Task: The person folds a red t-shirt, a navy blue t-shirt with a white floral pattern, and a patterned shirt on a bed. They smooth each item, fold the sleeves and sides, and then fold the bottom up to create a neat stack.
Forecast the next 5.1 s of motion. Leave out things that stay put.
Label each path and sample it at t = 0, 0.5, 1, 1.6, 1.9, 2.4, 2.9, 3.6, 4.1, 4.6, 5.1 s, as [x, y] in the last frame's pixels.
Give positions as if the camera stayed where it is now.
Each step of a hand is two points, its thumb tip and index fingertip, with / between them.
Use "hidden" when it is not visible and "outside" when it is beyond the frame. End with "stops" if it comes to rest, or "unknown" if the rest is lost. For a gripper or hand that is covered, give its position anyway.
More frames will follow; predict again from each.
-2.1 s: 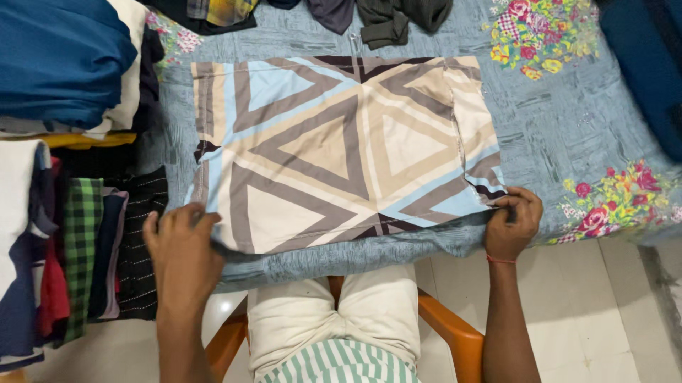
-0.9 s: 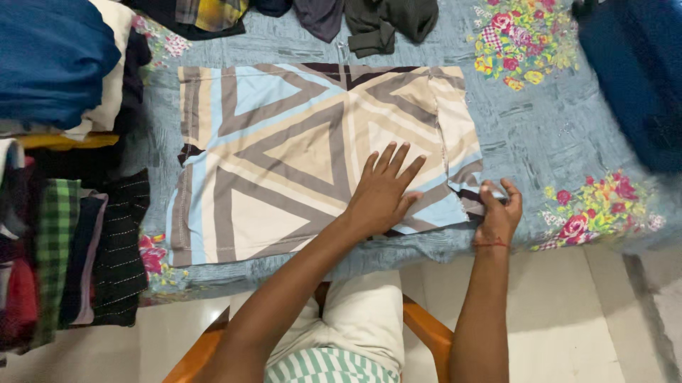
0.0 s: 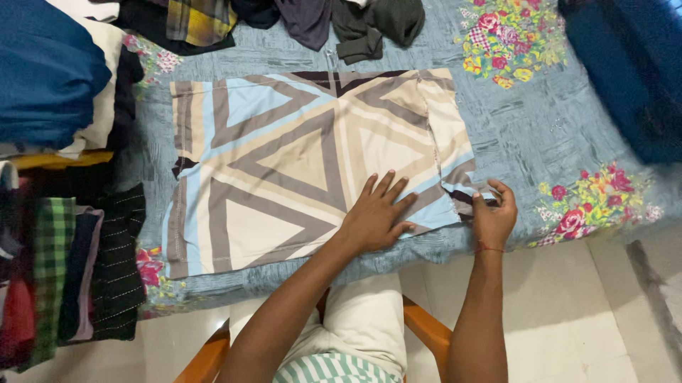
geometric patterned pillowcase: [322, 168] [324, 166] [322, 165] [312, 168] [257, 178] [246, 173] [235, 179] [212, 187] [212, 186] [236, 181] [233, 175]
left hand: [414, 225]/[415, 193] [410, 232]/[410, 201] [396, 252]/[395, 218] [355, 213]/[336, 178] [241, 201]/[245, 178] [245, 223]/[206, 183] [241, 254]/[206, 211] [167, 272]/[145, 236] [166, 266]/[134, 251] [286, 264]/[283, 250] [292, 254]/[290, 245]
right hand: [476, 195]/[490, 182] [487, 198]/[500, 184] [482, 198]/[489, 182] [438, 166]/[446, 148] [278, 226]/[254, 218] [270, 234]/[244, 224] [240, 113]/[219, 120] [157, 94]/[142, 87] [221, 111]/[195, 93] [301, 85]/[296, 80] [306, 67]/[305, 65]

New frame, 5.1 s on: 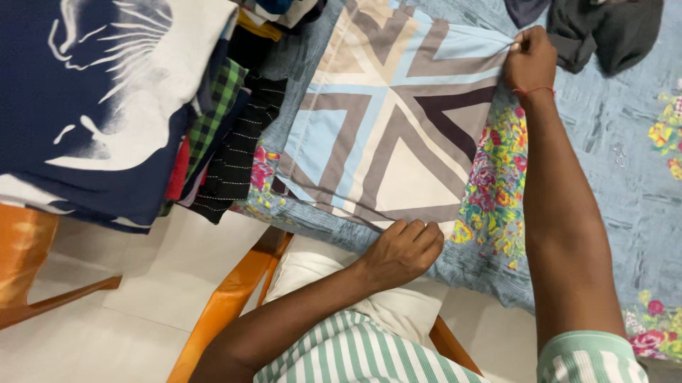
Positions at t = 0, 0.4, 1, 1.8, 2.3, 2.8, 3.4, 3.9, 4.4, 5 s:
geometric patterned pillowcase: [387, 122] [392, 123] [411, 129] [420, 146] [579, 44] outside [472, 125] [473, 128] [467, 139] [453, 135]
left hand: [432, 245]/[435, 235] [444, 256]/[450, 240] [449, 263]/[452, 256] [465, 268]/[472, 257] outside unknown
right hand: [518, 46]/[517, 43] [531, 45]/[540, 39] [593, 32]/[597, 26] [600, 77]/[608, 70] outside outside [544, 253]/[549, 251] [539, 231]/[545, 236] [573, 223]/[569, 223] [569, 96]/[574, 98]

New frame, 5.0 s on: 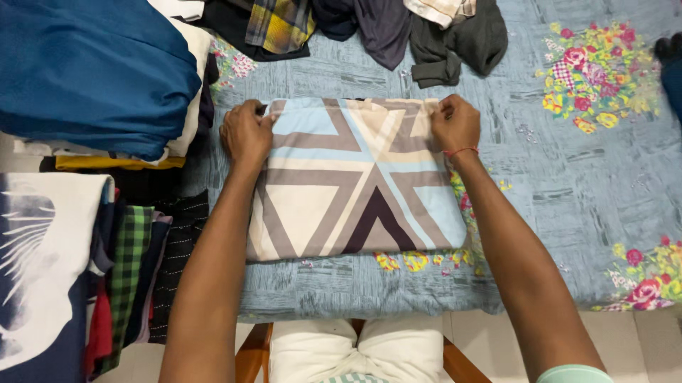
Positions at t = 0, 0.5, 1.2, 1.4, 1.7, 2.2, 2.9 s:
left hand: [272, 116]/[259, 106] [279, 118]/[269, 103] [267, 100]/[267, 95] [275, 109]/[268, 100] [277, 101]/[271, 96] [263, 91]/[262, 94] [263, 100]/[250, 87]

